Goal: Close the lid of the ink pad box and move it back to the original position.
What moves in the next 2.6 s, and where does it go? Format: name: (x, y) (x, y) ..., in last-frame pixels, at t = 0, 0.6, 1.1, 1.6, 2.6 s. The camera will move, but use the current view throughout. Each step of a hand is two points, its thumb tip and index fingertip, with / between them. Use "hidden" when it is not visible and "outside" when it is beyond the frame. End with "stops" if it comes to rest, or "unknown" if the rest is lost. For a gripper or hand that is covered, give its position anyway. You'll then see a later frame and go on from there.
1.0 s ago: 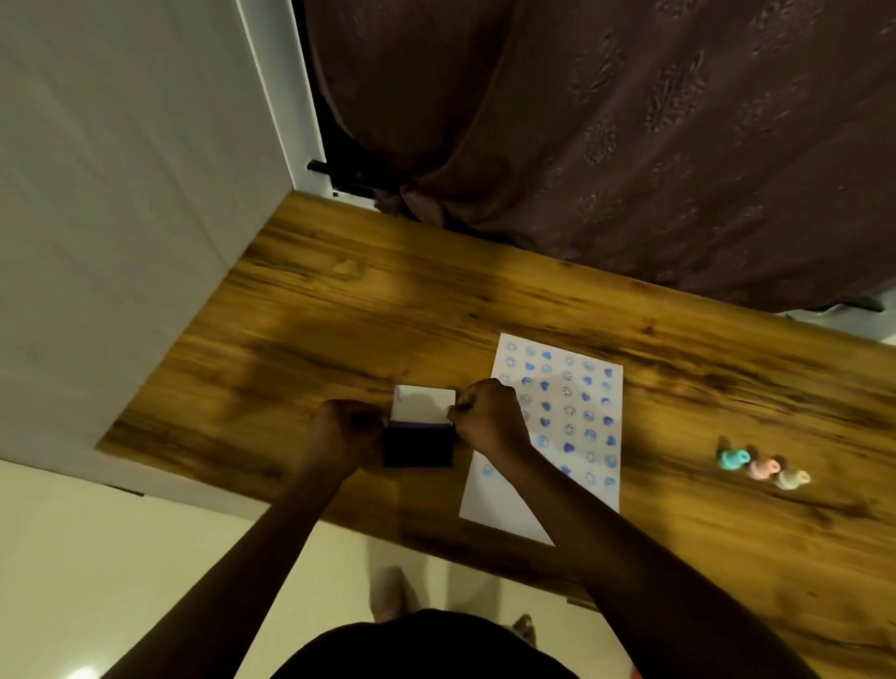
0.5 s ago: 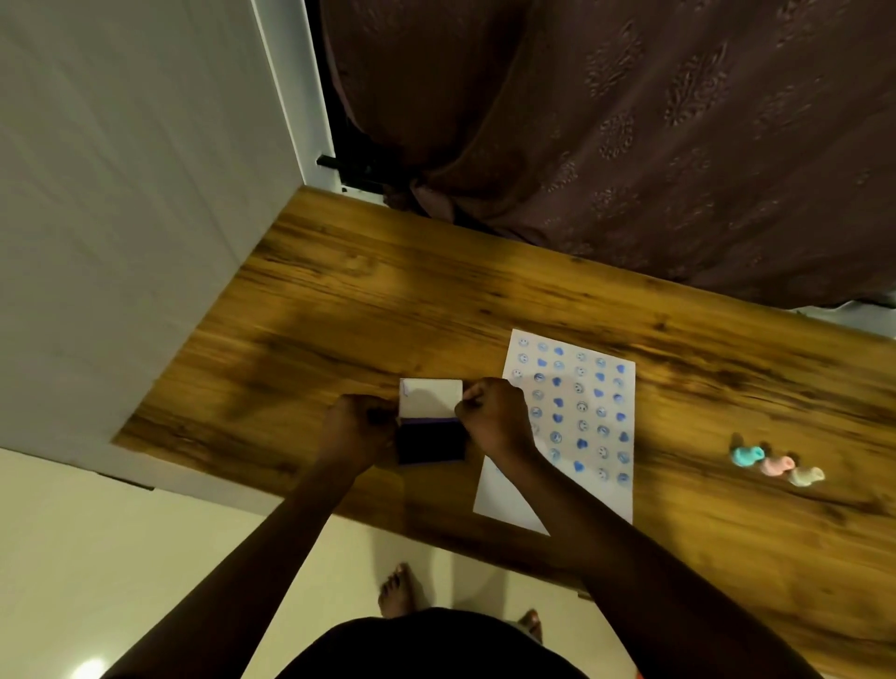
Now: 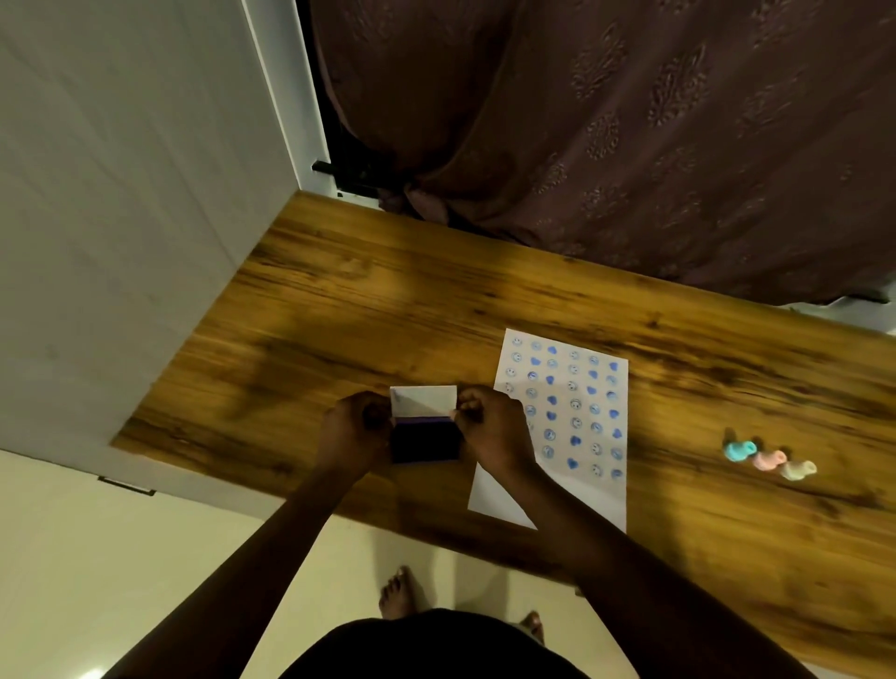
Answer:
ink pad box with white lid: (424, 431) (424, 444) (419, 450) (417, 449) (646, 467)
left hand: (384, 420)/(389, 413) (379, 442)/(381, 430) (385, 453)/(381, 440) (388, 452)/(377, 440) (614, 461)/(624, 433)
right hand: (452, 409)/(456, 400) (463, 432)/(454, 425) (446, 446)/(447, 428) (448, 444)/(448, 432) (678, 476)/(681, 457)

